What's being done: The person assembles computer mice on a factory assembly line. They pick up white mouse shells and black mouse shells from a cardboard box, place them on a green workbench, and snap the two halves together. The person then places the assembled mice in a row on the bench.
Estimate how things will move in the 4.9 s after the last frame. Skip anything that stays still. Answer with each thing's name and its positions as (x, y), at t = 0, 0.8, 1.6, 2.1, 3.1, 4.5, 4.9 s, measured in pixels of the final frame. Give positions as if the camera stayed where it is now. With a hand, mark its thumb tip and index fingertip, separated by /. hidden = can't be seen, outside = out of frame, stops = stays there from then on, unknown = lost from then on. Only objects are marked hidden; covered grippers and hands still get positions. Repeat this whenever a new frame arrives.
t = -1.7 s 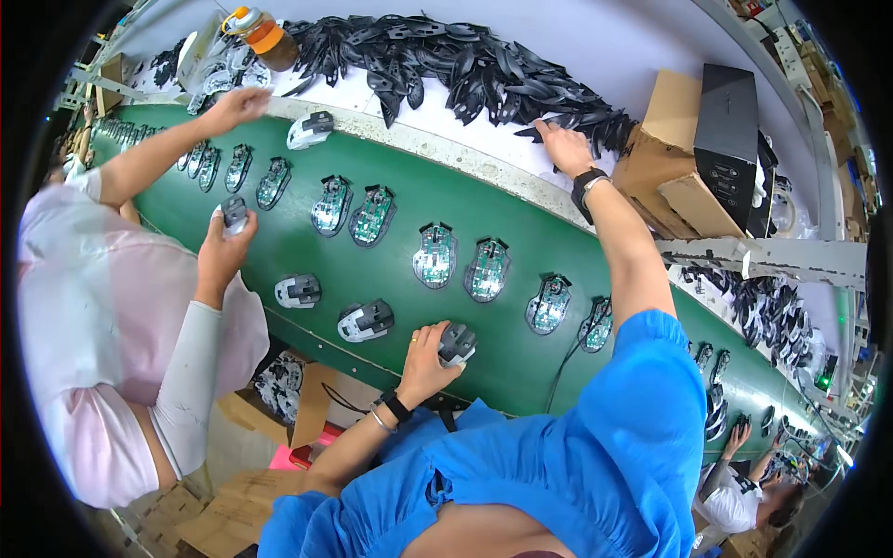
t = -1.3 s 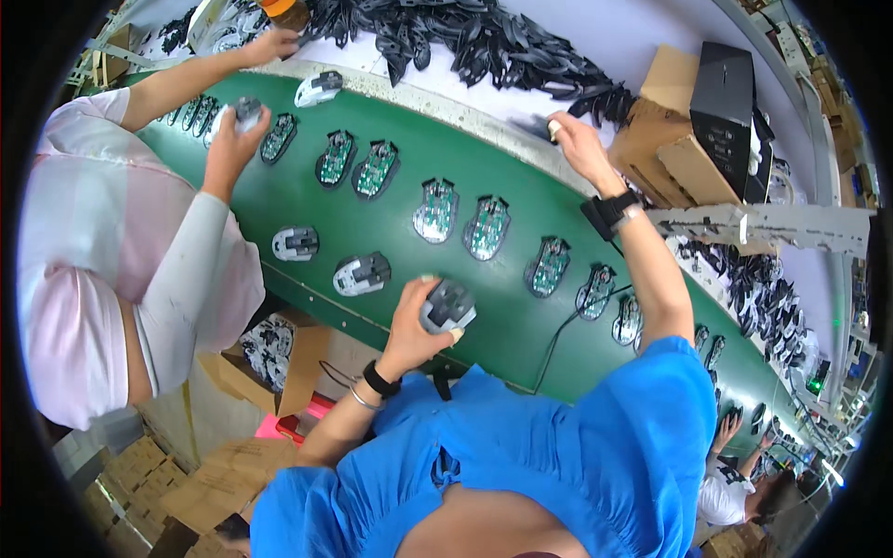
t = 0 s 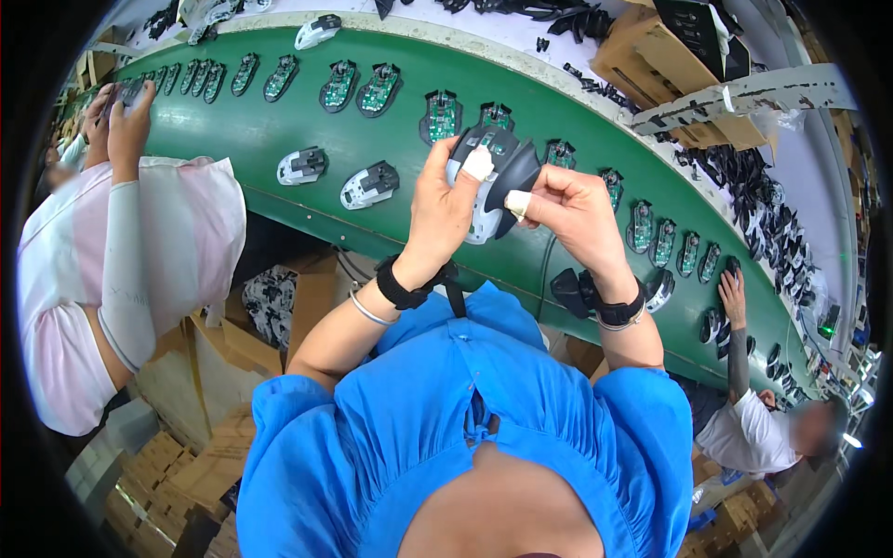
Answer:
white and black mouse shell: (486, 181) (484, 160) (481, 186) (463, 190) (456, 178) hidden hidden
white and black mouse shell: (368, 186) (368, 186) (368, 186) (368, 186) (368, 186) (387, 193) (387, 201)
curved black side panel: (515, 184) (513, 169) (532, 179) (508, 196) (487, 182) hidden hidden
left hand: (477, 158)/(478, 142) (503, 218)/(480, 138) (491, 247)/(479, 164) (451, 182)/(460, 162) (468, 240)/(449, 163) (400, 220)/(378, 166) (392, 219)/(384, 178)
right hand: (514, 202)/(525, 208) (511, 179)/(514, 173) (517, 199)/(511, 193) (509, 213)/(507, 201) (461, 218)/(465, 193) (587, 205)/(638, 199) (568, 25)/(575, 24)

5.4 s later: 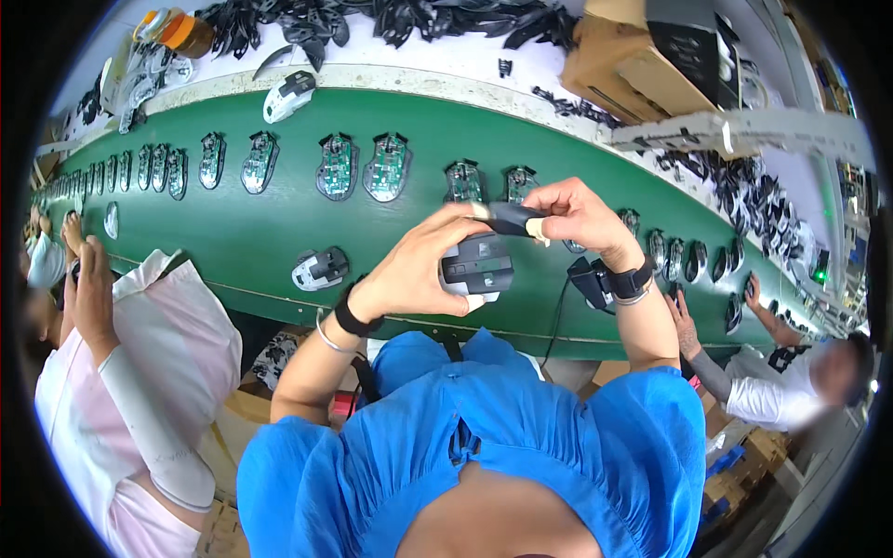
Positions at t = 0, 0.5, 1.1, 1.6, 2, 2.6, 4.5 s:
white and black mouse shell: (476, 265) (486, 302) (481, 302) (488, 283) (495, 343) (505, 322) hidden
white and black mouse shell: (320, 269) (320, 269) (320, 269) (320, 269) (320, 269) (320, 269) (373, 240)
curved black side panel: (513, 219) (591, 232) (505, 281) (519, 263) hidden hidden hidden
left hand: (475, 300)/(485, 234) (483, 283)/(479, 251) (477, 265)/(472, 245) (507, 315)/(468, 236) (485, 384)/(477, 292) (504, 358)/(497, 292) (388, 275)/(365, 209)
right hand: (536, 221)/(523, 213) (583, 244)/(585, 241) (511, 303)/(519, 292) (507, 300)/(505, 251) (514, 373)/(505, 284) (517, 363)/(534, 289) (539, 80)/(528, 82)

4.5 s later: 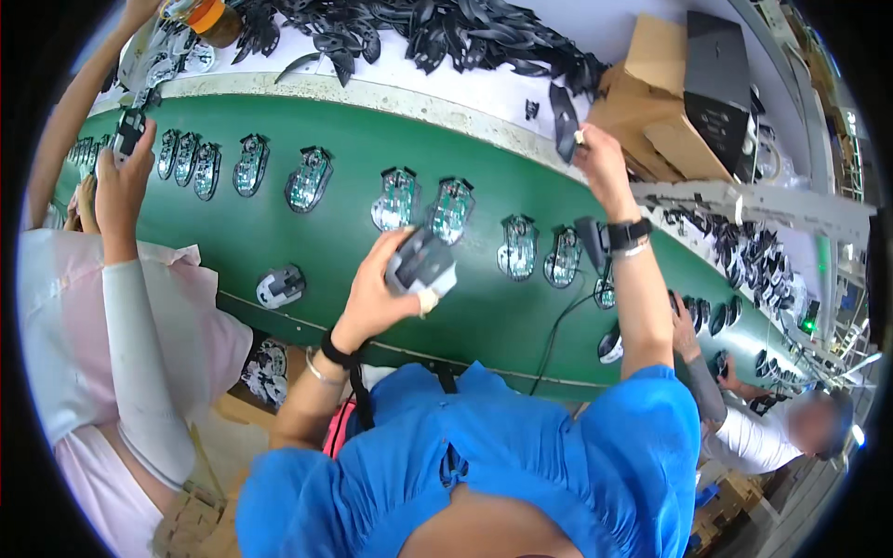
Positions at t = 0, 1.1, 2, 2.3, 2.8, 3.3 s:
white and black mouse shell: (421, 265) (426, 326) (443, 359) (443, 371) (447, 454) (451, 357)
curved black side panel: (564, 121) (493, 290) (476, 309) (476, 326) hidden hidden
left hand: (431, 300)/(415, 233) (425, 292)/(423, 266) (439, 306)/(447, 282) (469, 367)/(440, 298) (458, 468)/(456, 389) (451, 355)/(443, 300)
right hand: (581, 131)/(572, 131) (500, 300)/(500, 289) (474, 327)/(484, 308) (464, 352)/(469, 324) (472, 461)/(461, 385) (462, 366)/(481, 300)

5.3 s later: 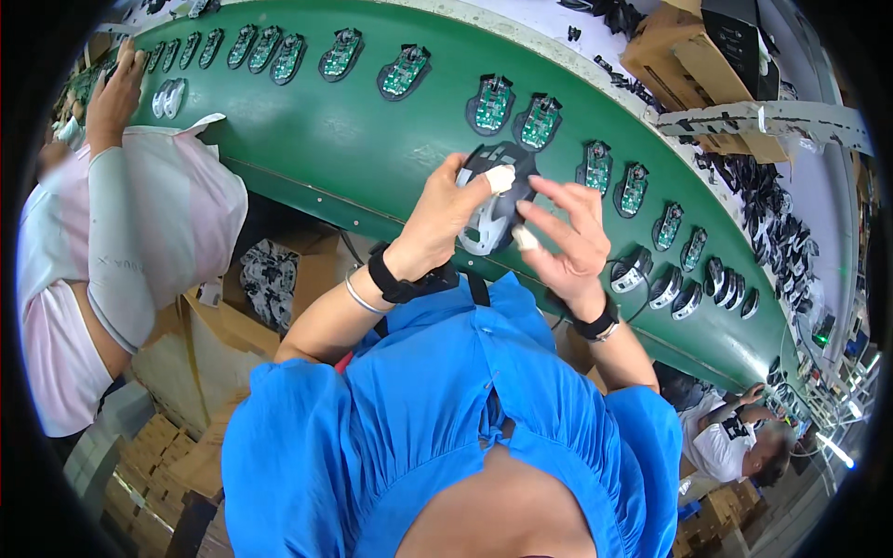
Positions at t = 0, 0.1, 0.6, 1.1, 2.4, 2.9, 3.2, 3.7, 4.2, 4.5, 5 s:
white and black mouse shell: (493, 198) (495, 190) (484, 174) (469, 241) (624, 256) (624, 303) (624, 303) hidden hidden hidden hidden
curved black side panel: (519, 193) (522, 183) (528, 175) hidden hidden hidden hidden hidden hidden hidden hidden
left hand: (498, 170)/(496, 168) (506, 167)/(491, 153) (520, 238)/(486, 146) (494, 288)/(501, 193) outside unknown
right hand: (529, 231)/(531, 196) (518, 219)/(535, 181) (518, 188)/(516, 172) (547, 242)/(530, 175) (606, 254)/(642, 253) (607, 254)/(633, 241) (485, 261)/(488, 231) (332, 310)/(304, 292) (292, 286)/(292, 267) (286, 253)/(283, 232) (283, 248)/(287, 225)

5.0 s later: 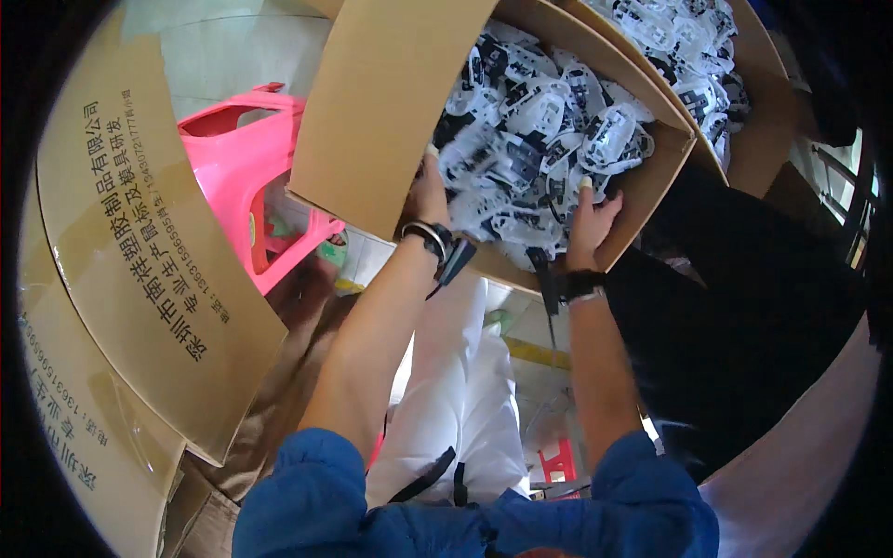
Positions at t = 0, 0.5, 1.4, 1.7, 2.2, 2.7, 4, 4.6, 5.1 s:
bunch of white and black mouse shells: hidden (522, 161) (515, 147) (526, 146) (516, 156) (495, 162) (554, 550) outside (645, 549)
left hand: (438, 150)/(410, 162) (458, 147)/(418, 146) (482, 105)/(446, 99) (488, 114)/(456, 82) (473, 138)/(453, 104) (460, 121)/(461, 108) outside outside outside/(664, 552)
right hand: (580, 183)/(613, 189) (584, 186)/(580, 184) (562, 145)/(548, 135) (579, 144)/(554, 132) (558, 134)/(539, 111) (524, 154)/(512, 112) outside outside outside

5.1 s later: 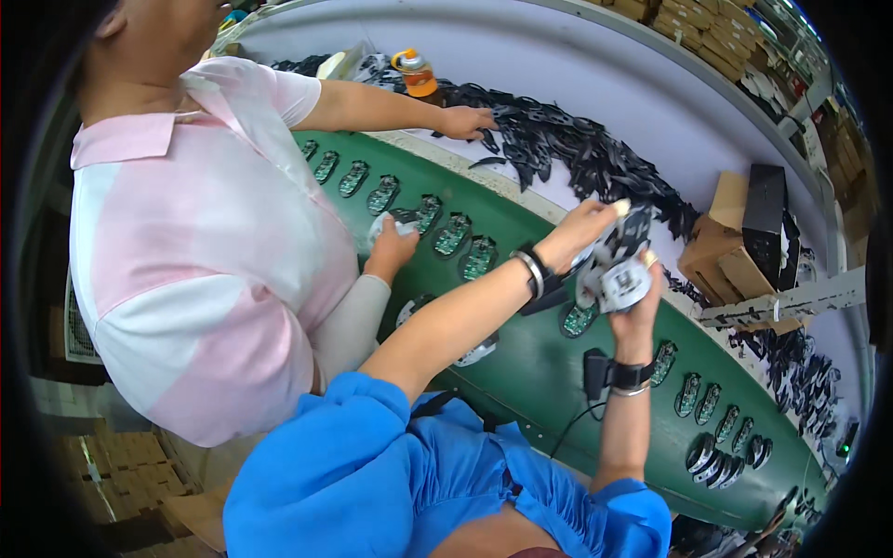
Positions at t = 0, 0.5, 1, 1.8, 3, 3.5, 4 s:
bunch of white and black mouse shells: (615, 258) (606, 263) (457, 170) (372, 125) hidden hidden hidden
left hand: (619, 205)/(609, 215) (598, 217)/(594, 218) (461, 124)/(465, 147) (351, 98)/(334, 100) (366, 445)/(367, 444) (343, 411)/(332, 418) (351, 397)/(356, 412)
right hand: (653, 256)/(632, 243) (635, 259)/(621, 237) (491, 154)/(465, 153) (392, 134)/(390, 139) (373, 452)/(370, 458) (354, 387)/(361, 370) (362, 374)/(371, 354)

